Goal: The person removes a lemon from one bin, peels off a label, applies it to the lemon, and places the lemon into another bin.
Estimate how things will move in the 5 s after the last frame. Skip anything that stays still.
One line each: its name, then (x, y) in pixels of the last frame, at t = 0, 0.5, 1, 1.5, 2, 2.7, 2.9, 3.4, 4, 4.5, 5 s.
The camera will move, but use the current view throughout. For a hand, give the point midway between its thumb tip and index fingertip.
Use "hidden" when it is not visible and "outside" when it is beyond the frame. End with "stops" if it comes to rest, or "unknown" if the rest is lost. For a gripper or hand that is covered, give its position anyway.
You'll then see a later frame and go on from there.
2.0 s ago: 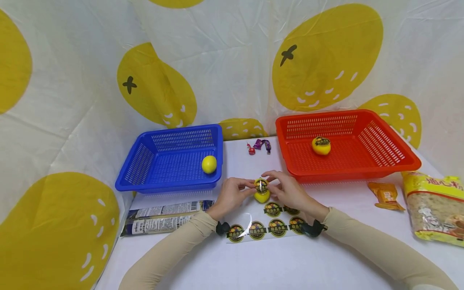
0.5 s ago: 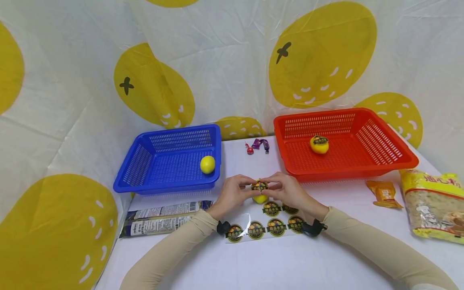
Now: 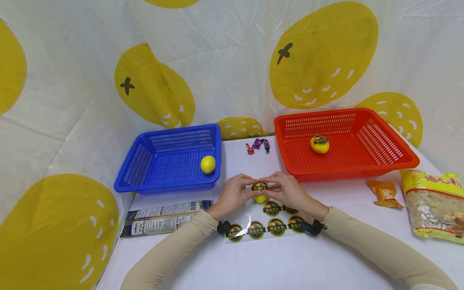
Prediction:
yellow lemon: (260, 193) (261, 193) (260, 193) (260, 192) (260, 192) (260, 189) (259, 188) (258, 188) (259, 189) (261, 181) (272, 180)
round black and gold sticker: (260, 187) (260, 187) (260, 187) (260, 187) (260, 187) (260, 188) (259, 188) (259, 188) (259, 187) (262, 180) (270, 177)
left hand: (265, 188) (266, 187) (265, 187) (263, 187) (260, 189) (267, 189) (269, 189) (269, 189) (268, 189) (270, 181) (280, 180)
right hand: (266, 189) (267, 190) (268, 190) (267, 189) (268, 190) (269, 190) (269, 192) (270, 191) (273, 190) (296, 183) (291, 186)

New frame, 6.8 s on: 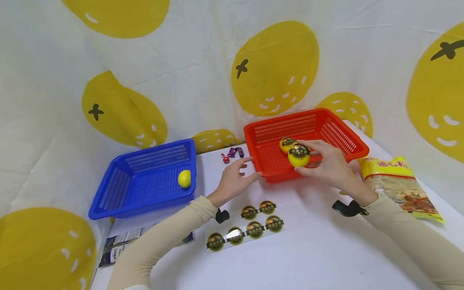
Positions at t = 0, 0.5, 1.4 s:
yellow lemon: (299, 155) (310, 144) (299, 124)
round black and gold sticker: (299, 151) (310, 140) (298, 120)
right hand: (302, 156) (313, 144) (301, 123)

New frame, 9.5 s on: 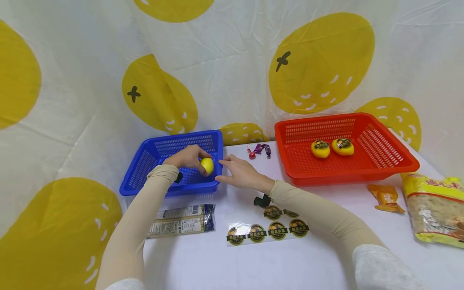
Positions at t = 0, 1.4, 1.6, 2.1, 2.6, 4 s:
yellow lemon: (207, 167) (241, 164) (246, 166) (253, 169) (257, 178) (254, 182)
left hand: (214, 166) (249, 166) (255, 168) (262, 171) (259, 176) (256, 183)
right hand: (222, 169) (251, 167) (253, 167) (259, 168) (264, 176) (261, 179)

